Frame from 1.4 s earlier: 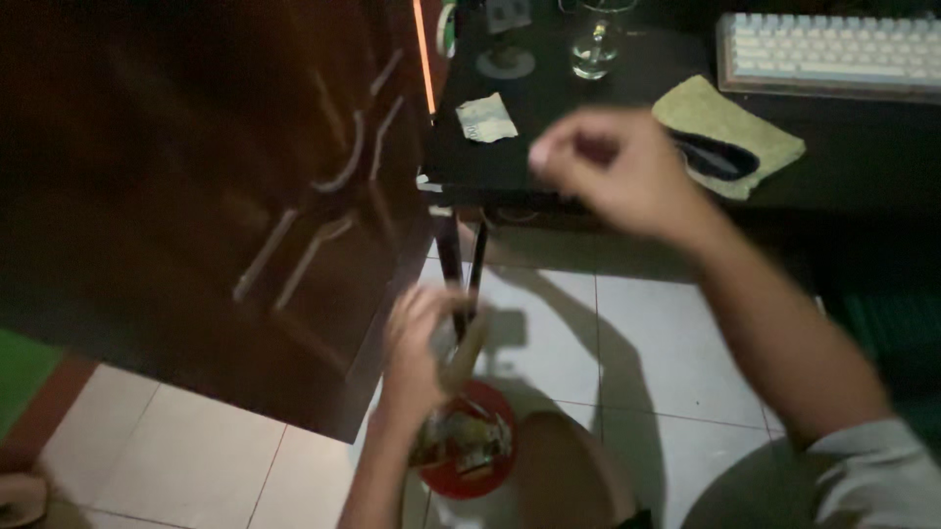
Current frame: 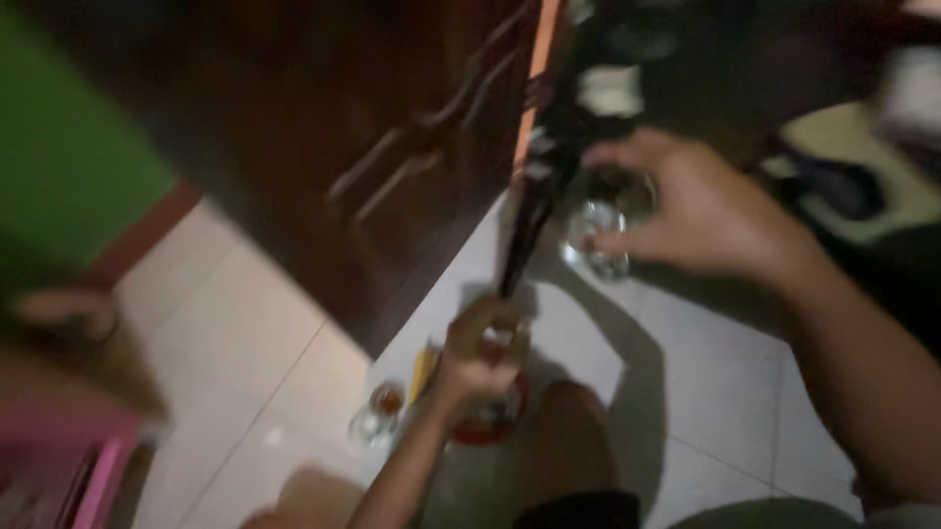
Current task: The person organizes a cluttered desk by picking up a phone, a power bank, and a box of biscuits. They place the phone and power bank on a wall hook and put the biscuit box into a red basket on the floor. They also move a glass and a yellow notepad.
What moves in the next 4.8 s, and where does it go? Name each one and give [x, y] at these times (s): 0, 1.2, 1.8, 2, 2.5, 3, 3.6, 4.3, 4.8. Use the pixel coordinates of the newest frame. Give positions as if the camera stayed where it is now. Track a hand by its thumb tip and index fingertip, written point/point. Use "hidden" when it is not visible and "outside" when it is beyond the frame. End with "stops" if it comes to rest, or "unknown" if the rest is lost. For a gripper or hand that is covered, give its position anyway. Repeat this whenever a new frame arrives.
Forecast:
clear drinking glass: [603, 228] [332, 518] [330, 518] [354, 468] stops
small crumpled white paper: [610, 91] [610, 91] [610, 91] [610, 91] [610, 91] [610, 91] [936, 197] outside hidden
left hand: [525, 335]/[521, 322] outside outside [371, 518]/[370, 508] [487, 521]/[488, 499] [718, 171]/[721, 112] [757, 125]/[747, 106] outside unknown
right hand: [587, 255]/[590, 164] outside [319, 517]/[297, 495] [347, 505]/[325, 468] outside/[521, 484] outside outside outside unknown

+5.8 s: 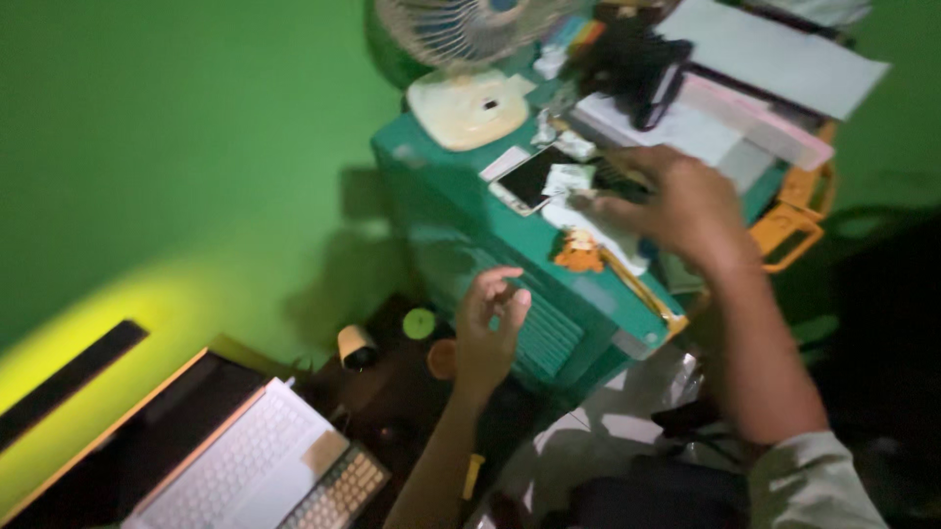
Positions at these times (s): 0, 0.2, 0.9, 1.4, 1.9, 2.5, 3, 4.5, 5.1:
bright yellow folded cloth: [472, 476] [472, 476] [472, 476] [472, 476] [472, 476] [472, 476] [495, 471] outside outside
left hand: [525, 295]/[518, 274] [492, 353]/[484, 334] outside outside outside outside outside outside outside
right hand: [593, 208]/[616, 157] [637, 233]/[650, 194] [469, 521]/[460, 514] outside outside [436, 468]/[431, 454] [456, 472]/[452, 461] outside outside

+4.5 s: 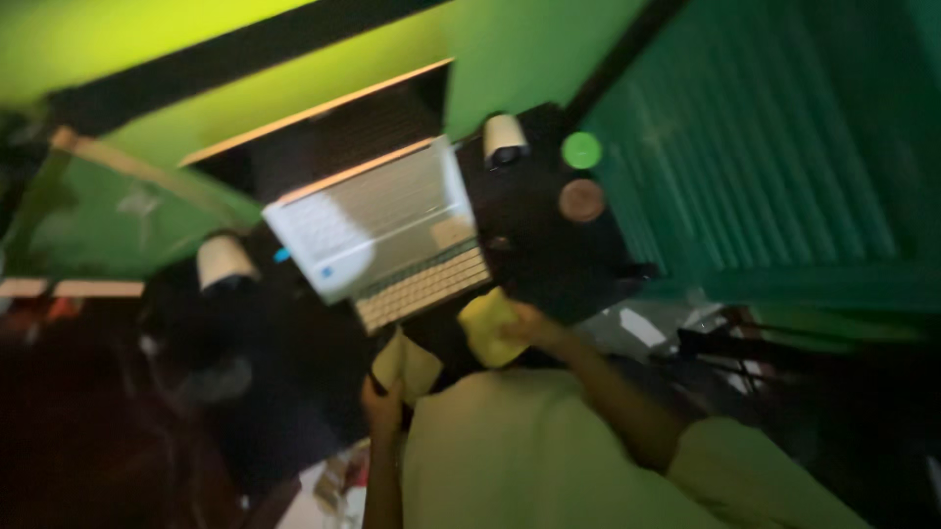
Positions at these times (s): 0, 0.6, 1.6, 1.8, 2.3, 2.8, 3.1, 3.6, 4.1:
pale yellow cloth with black trim: [406, 367] [478, 336] [644, 401] [644, 401] [644, 401] [644, 401] hidden hidden hidden
bright yellow folded cloth: [491, 328] [507, 330] [652, 412] [652, 412] [652, 412] [652, 412] hidden hidden hidden
black computer mouse: [500, 247] [500, 247] [500, 247] [500, 247] [500, 247] [500, 247] [500, 247] [530, 213] [553, 228]
left hand: [404, 363]/[387, 349] [498, 337]/[487, 307] [544, 422]/[549, 410] [545, 427]/[548, 411] [493, 371]/[495, 365] [405, 322]/[406, 318] [420, 309]/[420, 305] [456, 295]/[455, 291] [533, 246]/[525, 237]
right hand: [492, 329]/[485, 309] [515, 336]/[515, 308] [701, 434]/[696, 432] [695, 429]/[692, 429] [609, 360]/[613, 345] [535, 307]/[543, 293] [522, 262]/[538, 231] [525, 224]/[532, 185] [580, 208]/[540, 219]

